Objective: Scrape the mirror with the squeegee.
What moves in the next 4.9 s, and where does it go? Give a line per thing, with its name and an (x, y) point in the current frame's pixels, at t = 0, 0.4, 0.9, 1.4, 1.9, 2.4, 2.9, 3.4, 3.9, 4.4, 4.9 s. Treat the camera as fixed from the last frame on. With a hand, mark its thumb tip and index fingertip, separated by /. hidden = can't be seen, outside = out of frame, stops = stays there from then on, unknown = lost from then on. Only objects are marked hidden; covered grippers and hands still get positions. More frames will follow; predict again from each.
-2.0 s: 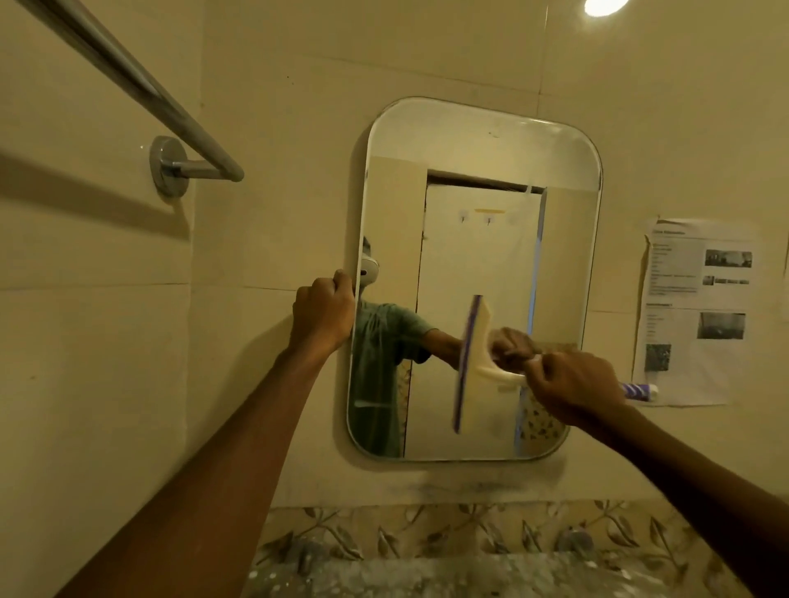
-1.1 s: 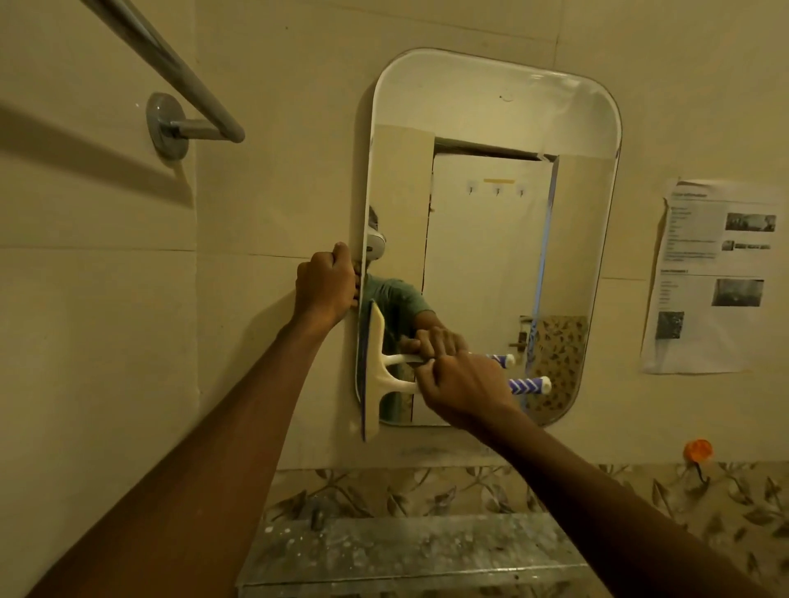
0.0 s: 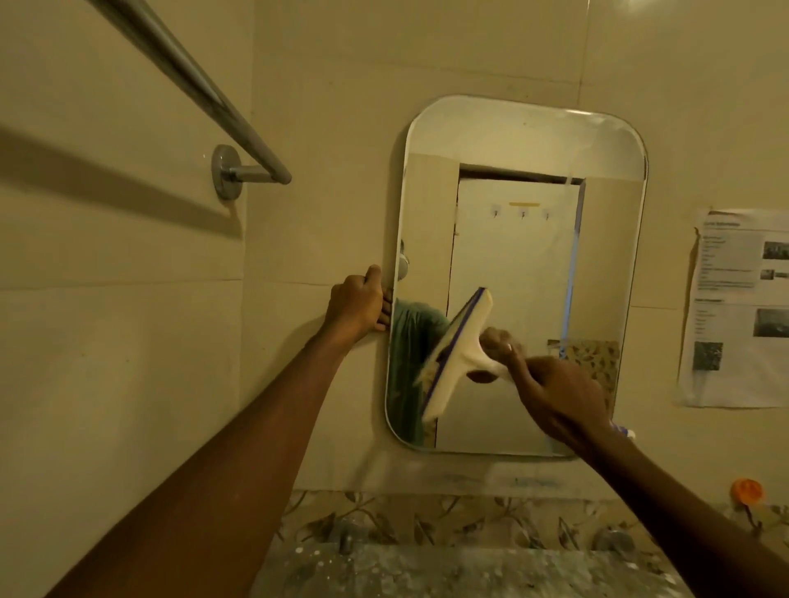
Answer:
white squeegee with blue striped handle: (493, 367) (526, 200) (505, 156) (477, 273) (468, 259) (446, 411) (520, 460) (580, 293) (597, 133) (586, 249) (591, 196)
left hand: (375, 265)/(391, 298) (369, 163)/(397, 202) (363, 153)/(407, 196) (369, 158)/(406, 198) (387, 175)/(402, 203) (387, 202)/(397, 229) (392, 225)/(400, 252) (391, 192)/(401, 227) (402, 153)/(410, 181) (391, 152)/(404, 177) (395, 159)/(406, 185)
right hand: (507, 350)/(518, 393) (512, 203)/(510, 221) (493, 150)/(498, 162) (461, 284)/(465, 298) (465, 258)/(460, 291) (443, 430)/(438, 437) (524, 480)/(533, 474) (569, 300)/(567, 327) (594, 123)/(580, 146) (587, 241)/(575, 281) (588, 190)/(576, 230)

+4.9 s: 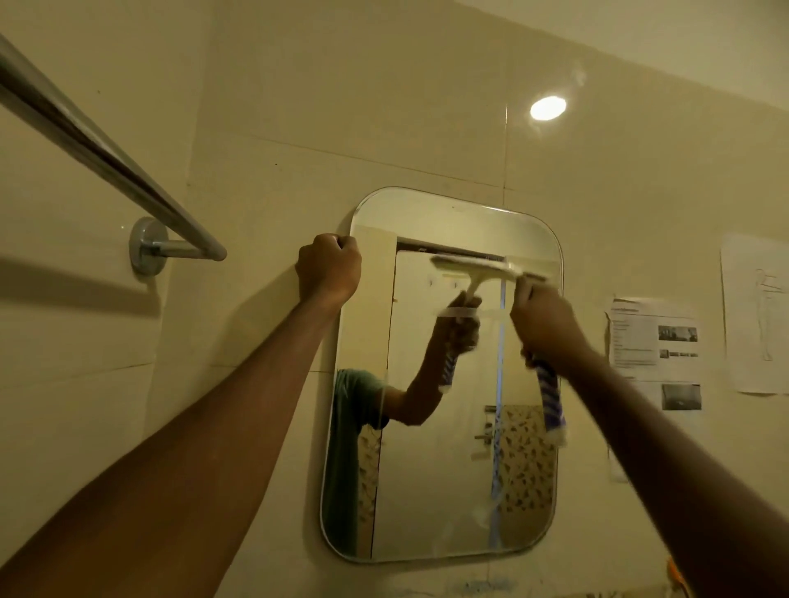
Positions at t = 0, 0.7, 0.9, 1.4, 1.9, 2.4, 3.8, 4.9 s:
white squeegee with blue striped handle: (523, 285) (564, 300) (555, 358) (517, 366) (498, 251) (488, 357) (524, 393) (538, 524)
left hand: (340, 239)/(350, 264) (341, 238)/(344, 255) (341, 242)/(343, 261) (337, 252)/(346, 272) (339, 254)/(346, 277) (336, 282)/(343, 305) (337, 304)/(338, 322) (329, 363)/(335, 388)
right hand: (519, 279)/(512, 314) (558, 295)/(549, 331) (553, 356)/(546, 391) (514, 369)/(504, 404) (495, 237)/(486, 278) (488, 357)/(475, 393) (521, 393)/(512, 430) (539, 526)/(524, 565)

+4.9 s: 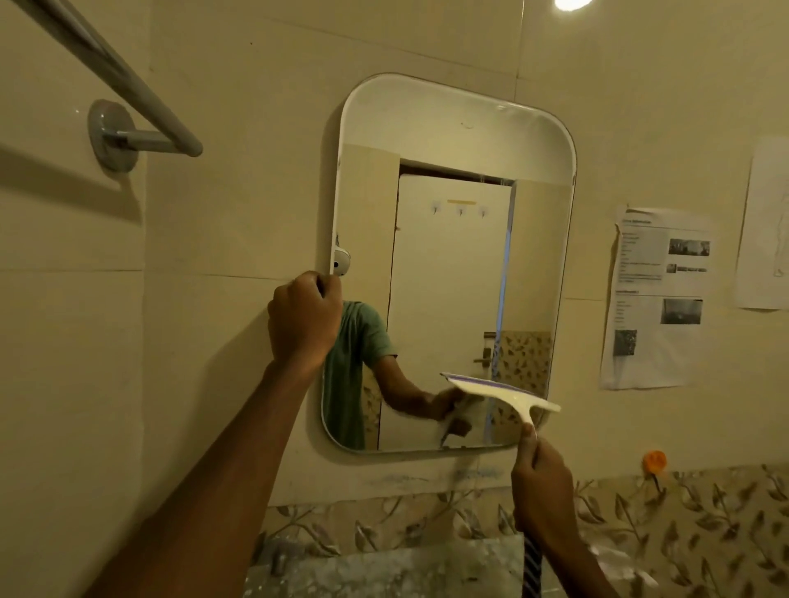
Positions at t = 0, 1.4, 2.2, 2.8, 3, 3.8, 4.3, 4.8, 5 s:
white squeegee with blue striped handle: (526, 420) (462, 384) (467, 366) (413, 415) (396, 433) (438, 445) (461, 348) (457, 361) (458, 395)
left hand: (323, 272)/(330, 297) (323, 275)/(329, 302) (320, 277)/(327, 302) (320, 288)/(330, 314) (314, 299)/(327, 325) (314, 328)/(333, 350) (313, 336)/(327, 364) stops
right hand: (527, 422)/(511, 453) (459, 390)/(445, 423) (464, 373)/(458, 404) (417, 434)/(425, 449) (400, 450)/(409, 446) (450, 450)/(460, 468) (456, 354)/(449, 379) (455, 366)/(443, 396) (455, 399)/(440, 431)

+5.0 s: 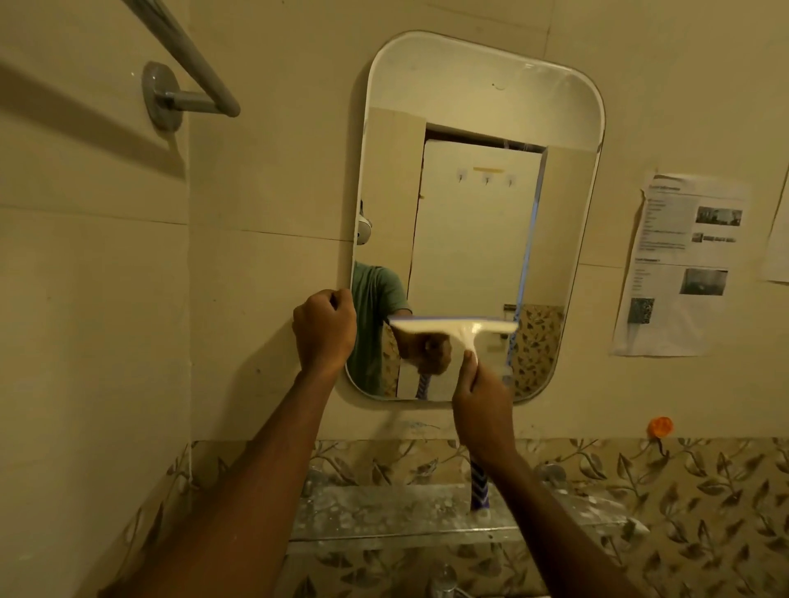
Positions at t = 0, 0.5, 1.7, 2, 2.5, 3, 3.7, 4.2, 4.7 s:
white squeegee with blue striped handle: (470, 349) (542, 296) (517, 384) (506, 346) (483, 354) (451, 335) (409, 383) (483, 404) (463, 417)
left hand: (338, 289)/(349, 319) (340, 287)/(349, 316) (338, 291)/(344, 321) (339, 290)/(345, 320) (340, 289)/(346, 318) (339, 290)/(346, 318) (343, 293)/(353, 317) (360, 307)/(347, 305) (342, 305)/(349, 313)
right hand: (466, 353)/(452, 380) (543, 296)/(525, 327) (517, 385)/(496, 420) (507, 349)/(484, 381) (484, 356)/(466, 390) (452, 344)/(441, 375) (412, 391)/(428, 400) (487, 409)/(484, 405) (473, 423)/(472, 431)

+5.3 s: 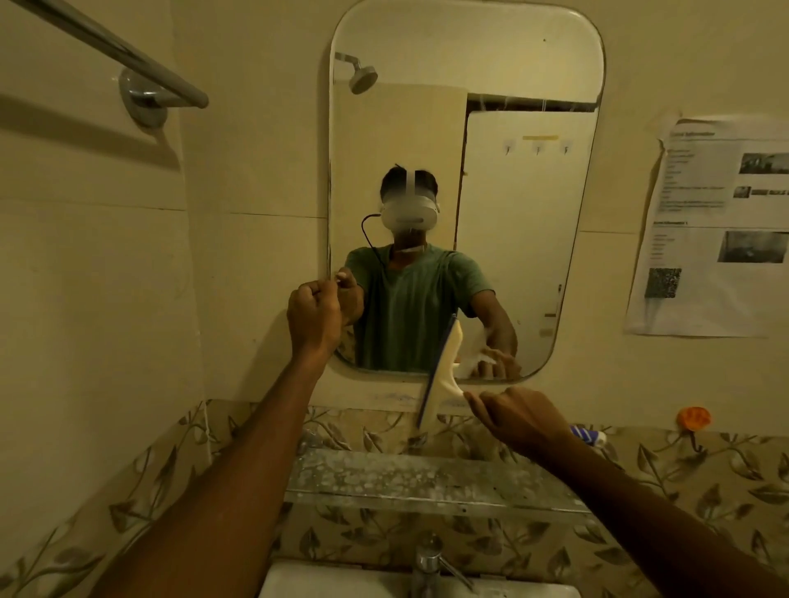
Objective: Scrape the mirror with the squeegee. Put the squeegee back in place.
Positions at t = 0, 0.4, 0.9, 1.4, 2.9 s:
white squeegee with blue striped handle: (461, 392) (513, 415) (622, 459) outside outside
left hand: (328, 280)/(330, 287) (337, 287)/(329, 284) (478, 400)/(461, 372) (715, 556)/(684, 511) outside
right hand: (466, 396)/(482, 409) (521, 419)/(537, 440) (630, 469)/(611, 492) outside outside

